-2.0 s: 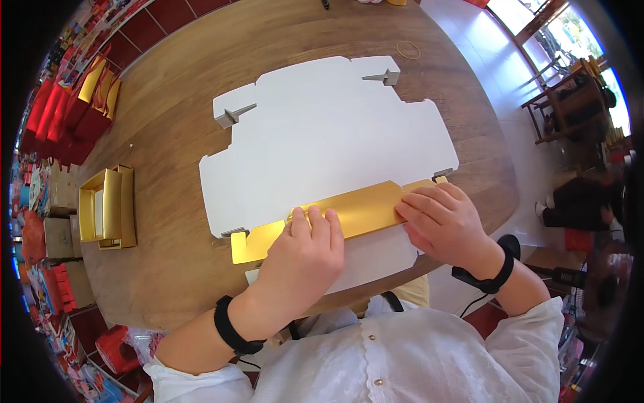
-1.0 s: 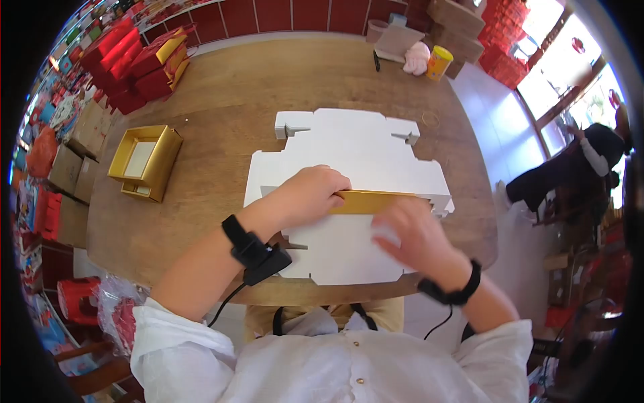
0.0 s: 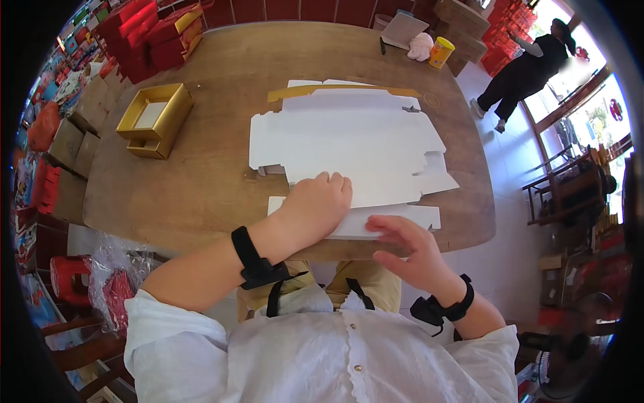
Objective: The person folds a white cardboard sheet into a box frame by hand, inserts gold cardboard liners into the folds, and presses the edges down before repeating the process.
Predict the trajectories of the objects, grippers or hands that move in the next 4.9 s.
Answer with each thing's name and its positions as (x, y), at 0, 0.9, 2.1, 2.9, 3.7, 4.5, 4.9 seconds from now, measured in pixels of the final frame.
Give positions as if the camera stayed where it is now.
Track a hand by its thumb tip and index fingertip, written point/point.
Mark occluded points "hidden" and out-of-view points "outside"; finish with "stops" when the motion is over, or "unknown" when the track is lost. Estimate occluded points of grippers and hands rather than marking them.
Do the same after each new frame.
white and gold cardboard box blank: (347, 146) (351, 150) (340, 145) (357, 148) (361, 143) (369, 136) (371, 137)
left hand: (327, 207)/(338, 187) (325, 192)/(310, 187) (323, 210)/(331, 191) (326, 204)/(344, 187) (326, 199)/(340, 181) (331, 173)/(330, 159) (334, 173)/(339, 159)
right hand: (386, 240)/(375, 213) (393, 204)/(400, 198) (385, 189)/(403, 188) (392, 218)/(388, 202) (391, 207)/(389, 194) (385, 180)/(391, 170) (379, 196)/(383, 187)

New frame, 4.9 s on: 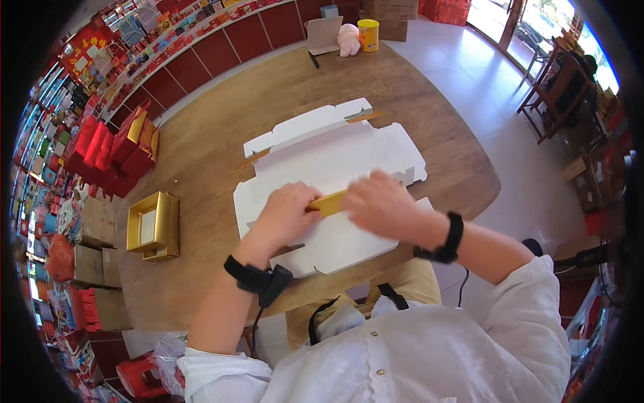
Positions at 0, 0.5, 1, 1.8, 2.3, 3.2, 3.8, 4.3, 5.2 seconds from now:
white and gold cardboard box blank: (327, 169) (342, 208) (321, 206) (324, 191) (323, 189) (328, 188) (317, 198) (312, 196) (315, 186)
left hand: (312, 216)/(309, 202) (265, 185)/(281, 169) (284, 261)/(294, 235) (328, 233)/(315, 237) (335, 232)/(320, 239) (333, 231)/(320, 236) (305, 243)/(298, 230) (307, 267)/(307, 251) (309, 231)/(301, 226)
right hand: (358, 220)/(357, 211) (418, 220)/(415, 188) (399, 246)/(373, 225) (367, 213)/(369, 214) (383, 206)/(366, 211) (391, 233)/(383, 225) (380, 231)/(345, 228) (378, 227)/(343, 227) (361, 216)/(368, 212)

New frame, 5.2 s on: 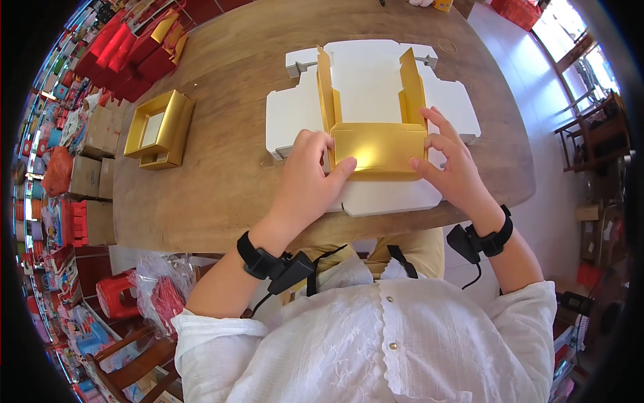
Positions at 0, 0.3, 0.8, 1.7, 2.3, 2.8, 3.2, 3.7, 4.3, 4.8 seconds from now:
white and gold cardboard box blank: (370, 111) (372, 108) (370, 109) (368, 117) (367, 122) stops
left hand: (351, 160)/(340, 152) (349, 166)/(348, 151) (351, 179)/(336, 170) (334, 177)/(333, 170) (336, 184)/(338, 173) (339, 177)/(339, 171) (336, 182)/(337, 174) (339, 174)/(334, 172) (341, 172)/(339, 174) (348, 205)/(348, 137)
right hand: (413, 161)/(419, 159) (413, 170)/(420, 159) (411, 183)/(419, 172) (413, 169)/(422, 176) (419, 167)/(424, 168) (413, 169)/(414, 169) (417, 172)/(417, 161) (416, 161)/(407, 158) (411, 168)/(393, 152) (430, 195)/(403, 133)

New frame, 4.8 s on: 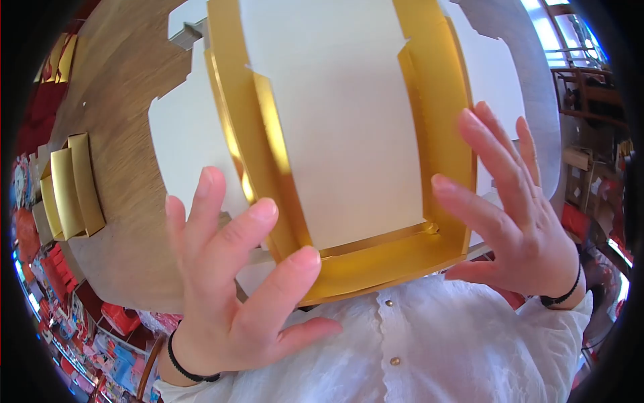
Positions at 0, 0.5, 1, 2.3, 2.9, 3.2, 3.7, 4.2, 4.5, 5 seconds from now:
white and gold cardboard box blank: (344, 136) (374, 138) (317, 279) (395, 208) (364, 203) (389, 196) (386, 205) (348, 212) (328, 245) (325, 208)
left hand: (327, 318)/(308, 244) (325, 351)/(288, 338) (240, 307)/(217, 295) (322, 271)/(300, 258) (338, 261)/(316, 259) (342, 267)/(320, 268) (344, 276)/(322, 276) (275, 313)/(254, 318) (299, 308)/(285, 326) (309, 276)/(300, 268)
right hand: (449, 277)/(429, 192) (527, 129)/(533, 129) (468, 285)/(423, 287) (438, 271)/(449, 255) (463, 256)/(442, 250) (445, 250)/(448, 244) (439, 269)/(442, 271) (451, 271)/(416, 288) (444, 275)/(418, 285) (417, 272)/(413, 267)

